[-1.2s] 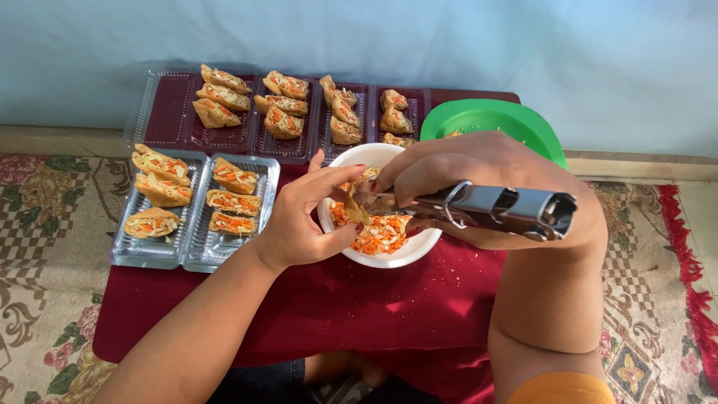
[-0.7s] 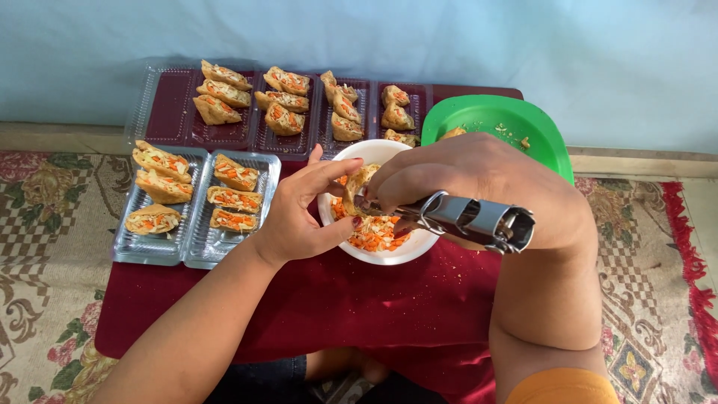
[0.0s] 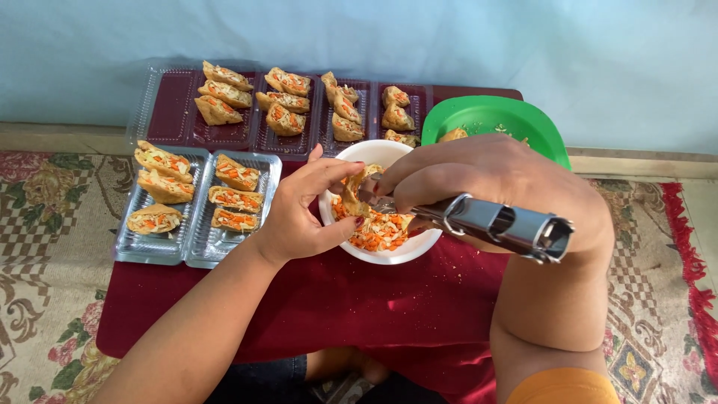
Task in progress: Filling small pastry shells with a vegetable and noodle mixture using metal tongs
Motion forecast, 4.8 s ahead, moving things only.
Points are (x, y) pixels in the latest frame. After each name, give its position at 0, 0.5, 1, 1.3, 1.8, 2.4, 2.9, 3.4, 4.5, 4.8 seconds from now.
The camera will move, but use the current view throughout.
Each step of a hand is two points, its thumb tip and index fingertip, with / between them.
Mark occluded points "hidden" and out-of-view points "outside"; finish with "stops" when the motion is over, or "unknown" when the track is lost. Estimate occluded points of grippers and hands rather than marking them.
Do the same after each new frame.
metal tongs: (469, 218) (441, 220) (495, 210) (476, 199) (465, 222) (482, 169) (404, 152) (407, 140) (499, 166) (494, 166)
fried pastry shell: (357, 192) (353, 188) (357, 191) (356, 191) (356, 190) (349, 183) (345, 179) (346, 178) (353, 190) (353, 191)
left hand: (354, 218)/(361, 168) (354, 211)/(356, 164) (348, 217)/(358, 166) (352, 217)/(358, 166) (352, 216)/(357, 165) (350, 206)/(350, 155) (341, 201)/(344, 148) (344, 203)/(344, 150) (349, 214)/(358, 163) (352, 213)/(359, 162)
right hand: (435, 218)/(396, 203) (398, 218)/(375, 208) (451, 230)/(414, 221) (410, 223)/(398, 197) (400, 221)/(393, 223) (439, 210)/(414, 164) (393, 189)/(379, 161) (398, 181)/(386, 145) (437, 189)/(430, 179) (437, 170)/(428, 179)

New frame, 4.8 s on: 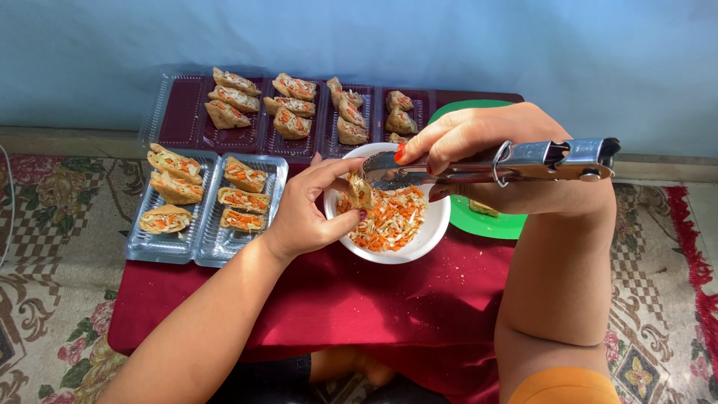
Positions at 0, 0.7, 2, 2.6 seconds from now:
metal tongs: (494, 165) (480, 184) (464, 179) (424, 173)
right hand: (439, 170)/(430, 177) (423, 215)/(416, 198) (424, 184)/(403, 184) (409, 206)/(385, 183)

